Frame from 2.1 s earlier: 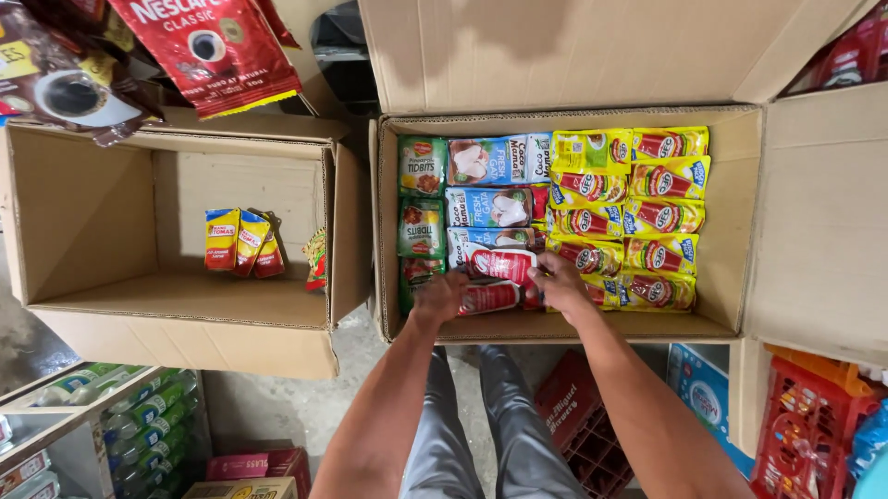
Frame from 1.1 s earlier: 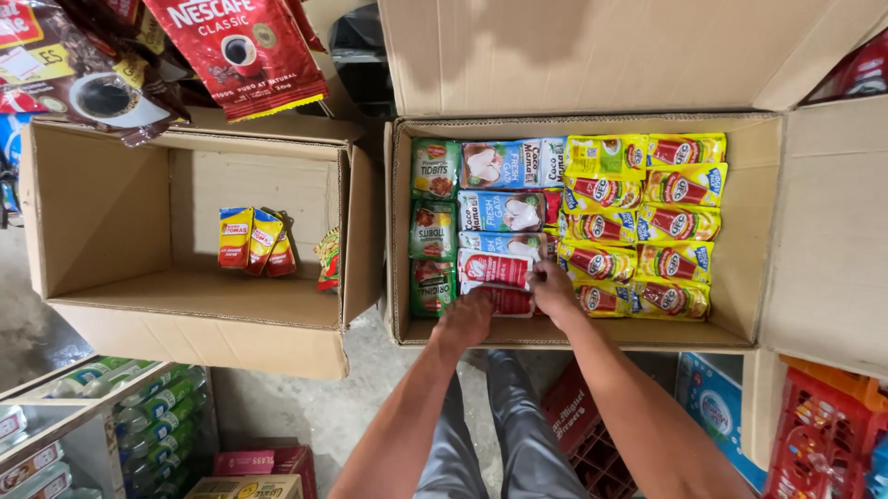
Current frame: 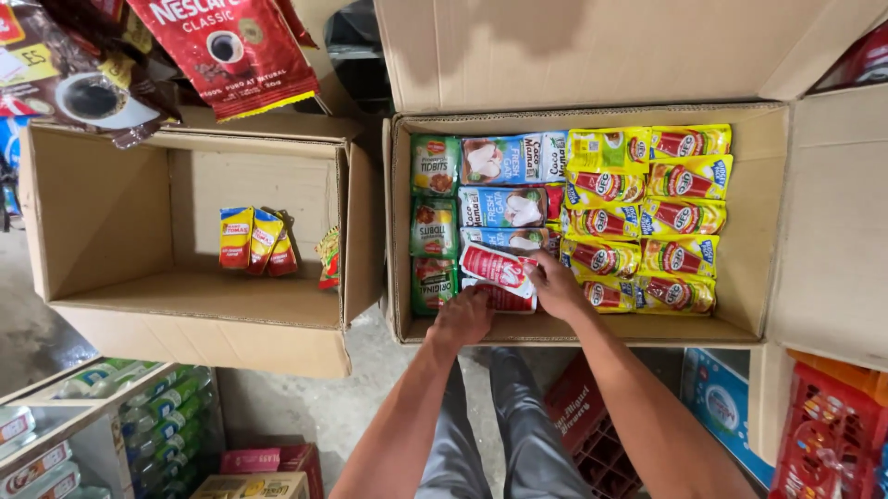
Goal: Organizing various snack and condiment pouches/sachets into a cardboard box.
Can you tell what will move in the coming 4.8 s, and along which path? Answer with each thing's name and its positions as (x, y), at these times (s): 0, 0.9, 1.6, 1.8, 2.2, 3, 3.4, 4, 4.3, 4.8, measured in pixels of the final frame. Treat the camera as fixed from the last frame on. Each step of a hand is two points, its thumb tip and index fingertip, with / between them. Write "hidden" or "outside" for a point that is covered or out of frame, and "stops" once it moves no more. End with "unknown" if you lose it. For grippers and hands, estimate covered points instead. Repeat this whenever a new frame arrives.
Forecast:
red and white sauce pouch: (505, 298) (505, 299) (482, 306) stops
yellow Mang Tomas sauce pouch: (236, 238) (236, 238) (236, 238) (236, 238) (236, 238) (236, 238) (236, 238) (236, 238) (236, 238) (226, 254)
left hand: (490, 310)/(480, 296) (475, 281)/(462, 276) (496, 279)/(491, 279) (593, 340)/(578, 284) (468, 286)/(435, 262) outside (91, 478)/(52, 446) (43, 339)/(56, 328) (105, 282)/(115, 278) (188, 256)/(199, 254)
right hand: (523, 268)/(528, 262) (532, 275)/(542, 272) (522, 300)/(529, 298) (552, 289)/(512, 291) (617, 396)/(526, 358) outside (205, 439)/(202, 433) (164, 298)/(170, 309) (182, 254)/(190, 264) (229, 267)/(244, 270)

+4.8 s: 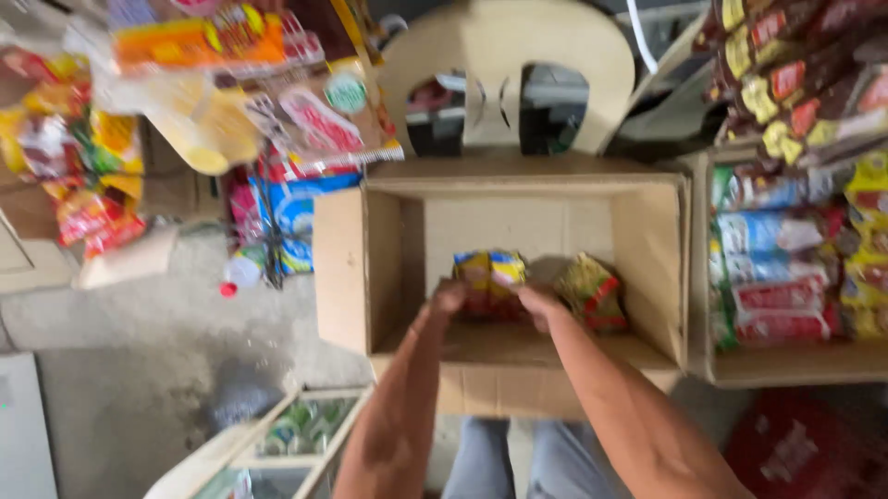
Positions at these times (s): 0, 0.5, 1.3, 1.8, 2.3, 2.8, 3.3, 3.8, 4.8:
yellow Mang Tomas sauce pouch: (472, 281) (465, 257) (547, 287) (716, 386) outside outside outside outside outside
yellow Mang Tomas sauce pouch: (506, 281) (494, 267) (632, 259) (857, 408) outside outside outside outside outside
left hand: (469, 284)/(471, 281) (486, 277)/(487, 270) (601, 386)/(610, 335) (825, 479)/(860, 461) outside outside outside outside outside
right hand: (509, 291)/(509, 294) (482, 267)/(481, 268) (731, 290)/(678, 265) outside outside outside outside outside outside

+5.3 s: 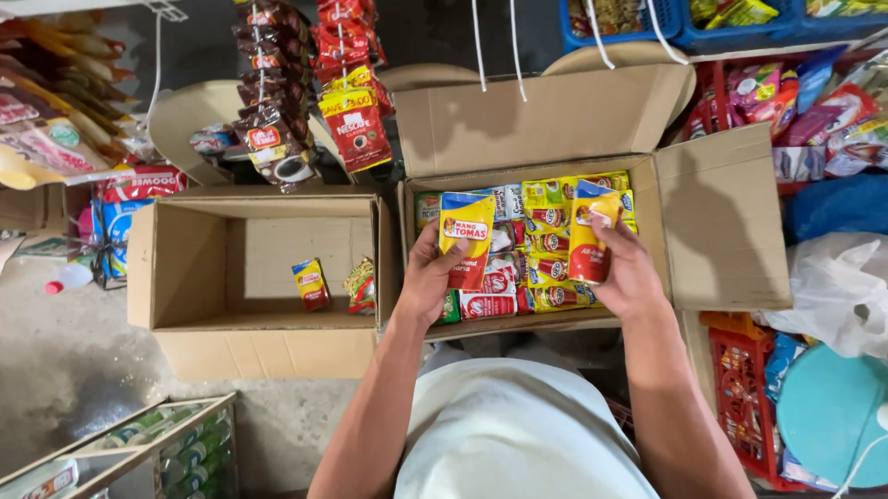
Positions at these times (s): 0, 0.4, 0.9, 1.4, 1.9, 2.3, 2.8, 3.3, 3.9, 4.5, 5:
yellow Mang Tomas sauce pouch: (466, 240) (493, 257) (507, 283) (504, 242) (495, 210) (495, 205) (498, 207) stops
yellow Mang Tomas sauce pouch: (592, 231) (561, 243) (513, 259) (509, 227) (498, 197) (499, 188) stops
left hand: (468, 242)/(461, 216) (473, 260)/(485, 220) (505, 264)/(500, 256) (492, 237)/(473, 224) (478, 198)/(474, 198) (475, 198)/(470, 198) (478, 212)/(477, 212) stops
right hand: (601, 217)/(591, 203) (571, 253)/(565, 213) (516, 262)/(540, 226) (531, 235)/(541, 225) (515, 203)/(525, 196) (520, 192)/(530, 188) (518, 192)/(523, 183) (518, 197)/(522, 189) (519, 189)/(523, 187) (511, 223)/(522, 213) (516, 223)/(520, 214)

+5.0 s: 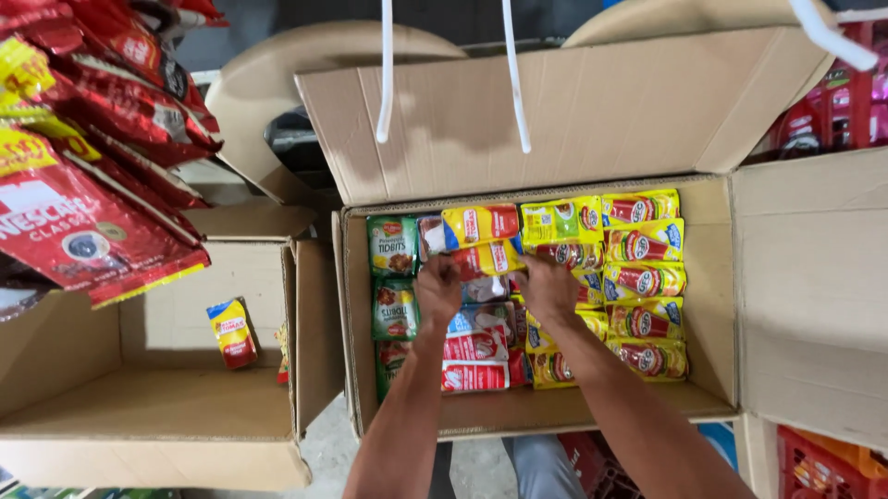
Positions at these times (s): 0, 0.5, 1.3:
right hand: (512, 273)/(517, 259) (507, 269)/(514, 268) (513, 231)/(523, 232)

